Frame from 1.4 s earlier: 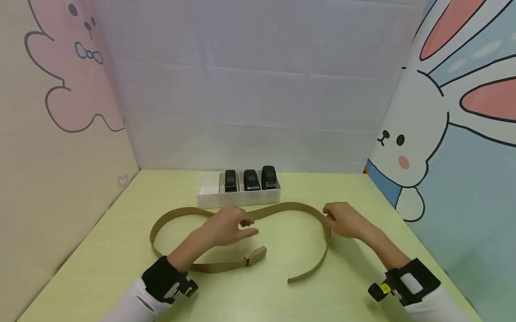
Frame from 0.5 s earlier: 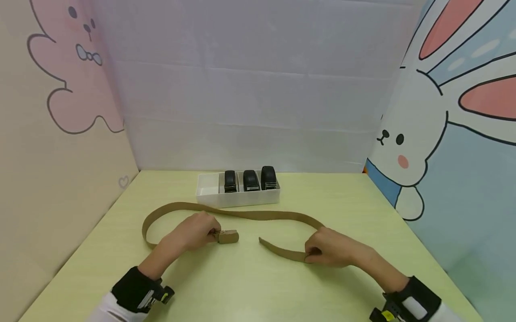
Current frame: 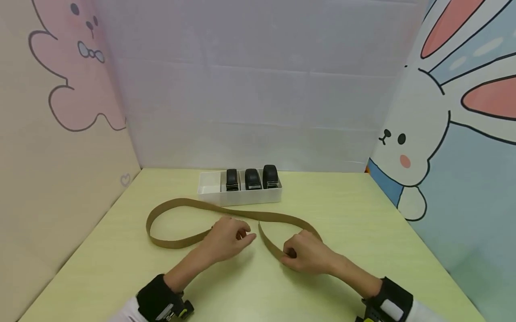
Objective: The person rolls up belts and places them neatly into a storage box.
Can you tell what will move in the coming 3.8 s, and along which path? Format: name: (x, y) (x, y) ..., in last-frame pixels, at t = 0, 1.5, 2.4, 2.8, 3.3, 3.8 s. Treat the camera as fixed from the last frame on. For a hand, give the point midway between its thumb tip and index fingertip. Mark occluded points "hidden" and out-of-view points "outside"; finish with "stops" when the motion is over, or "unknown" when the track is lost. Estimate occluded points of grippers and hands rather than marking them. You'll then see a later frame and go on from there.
tan canvas belt: (230, 211) (222, 206) (219, 207) (214, 213) (199, 218) (193, 224)
left hand: (249, 237) (279, 238) (270, 217) (261, 218) (243, 224) (236, 228)
right hand: (286, 263) (281, 237) (275, 231) (285, 221) (304, 214) (311, 215)

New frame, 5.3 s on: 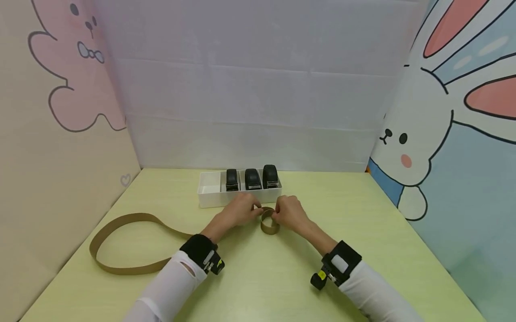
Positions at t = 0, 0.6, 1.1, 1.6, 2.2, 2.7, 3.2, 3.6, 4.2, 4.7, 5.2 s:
tan canvas belt: (173, 232) (174, 231) (183, 224) (194, 216) (199, 206) (200, 206) (203, 209) (204, 208) (209, 212) (200, 210) (192, 216)
left hand: (261, 211) (271, 214) (258, 221) (201, 254) (282, 255) (243, 269) (274, 265) (257, 267) (273, 236) (267, 223) (265, 227)
right hand: (277, 216) (276, 213) (284, 213) (294, 213) (287, 215) (287, 214) (288, 216) (287, 216) (279, 217) (268, 224) (271, 225)

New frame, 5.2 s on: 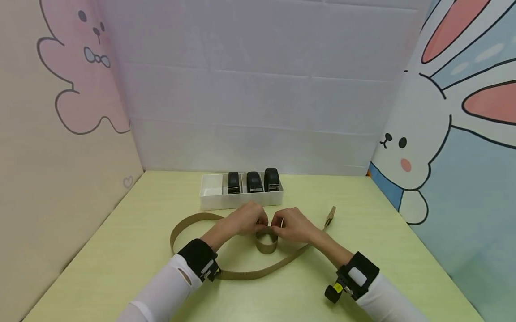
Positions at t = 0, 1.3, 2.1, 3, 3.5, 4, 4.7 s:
tan canvas belt: (193, 218) (187, 233) (228, 283) (244, 289) (244, 292) (260, 280) (265, 278)
left hand: (265, 230) (266, 236) (265, 236) (264, 234) (262, 234) (254, 234) (252, 235)
right hand: (272, 227) (279, 221) (291, 220) (301, 215) (269, 270) (292, 272) (327, 220)

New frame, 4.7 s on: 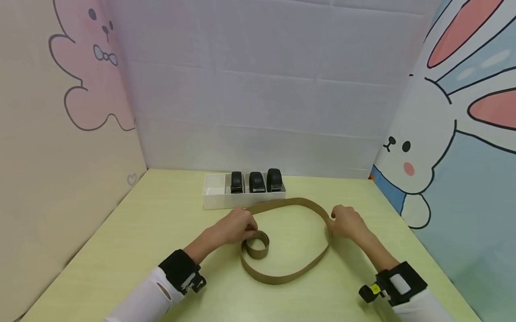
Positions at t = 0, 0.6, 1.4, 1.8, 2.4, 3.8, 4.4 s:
tan canvas belt: (266, 278) (271, 279) (278, 275) (281, 273) (277, 266) (273, 250) (260, 239)
left hand: (254, 235) (264, 233) (254, 225) (208, 228) (235, 262) (275, 229) (259, 223)
right hand: (329, 222) (293, 215) (277, 230) (281, 228) (285, 227) (275, 231) (268, 270)

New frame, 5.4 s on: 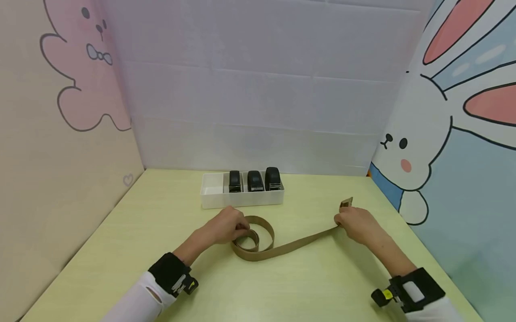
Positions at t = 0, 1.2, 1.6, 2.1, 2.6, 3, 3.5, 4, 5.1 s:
left hand: (249, 235) (258, 240) (265, 239) (262, 237) (254, 239) stops
right hand: (341, 227) (314, 225) (283, 221) (268, 281) (306, 252) (298, 255) (271, 267) (303, 264) (315, 222)

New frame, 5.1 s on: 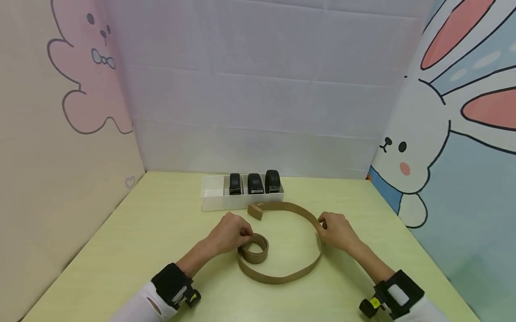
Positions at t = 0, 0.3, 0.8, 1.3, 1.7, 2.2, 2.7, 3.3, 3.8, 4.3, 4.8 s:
tan canvas belt: (261, 256) (266, 257) (269, 257) (271, 257) (272, 257) (276, 244) (280, 236) (277, 236) (278, 246) (275, 249) (273, 247)
left hand: (251, 238) (259, 239) (265, 238) (264, 233) (269, 219) (252, 217) (234, 217) (236, 248) (264, 262) (266, 229) (269, 221)
right hand: (315, 224) (292, 222) (272, 223) (268, 238) (270, 238) (284, 228) (291, 222) (290, 222) (284, 225) stops

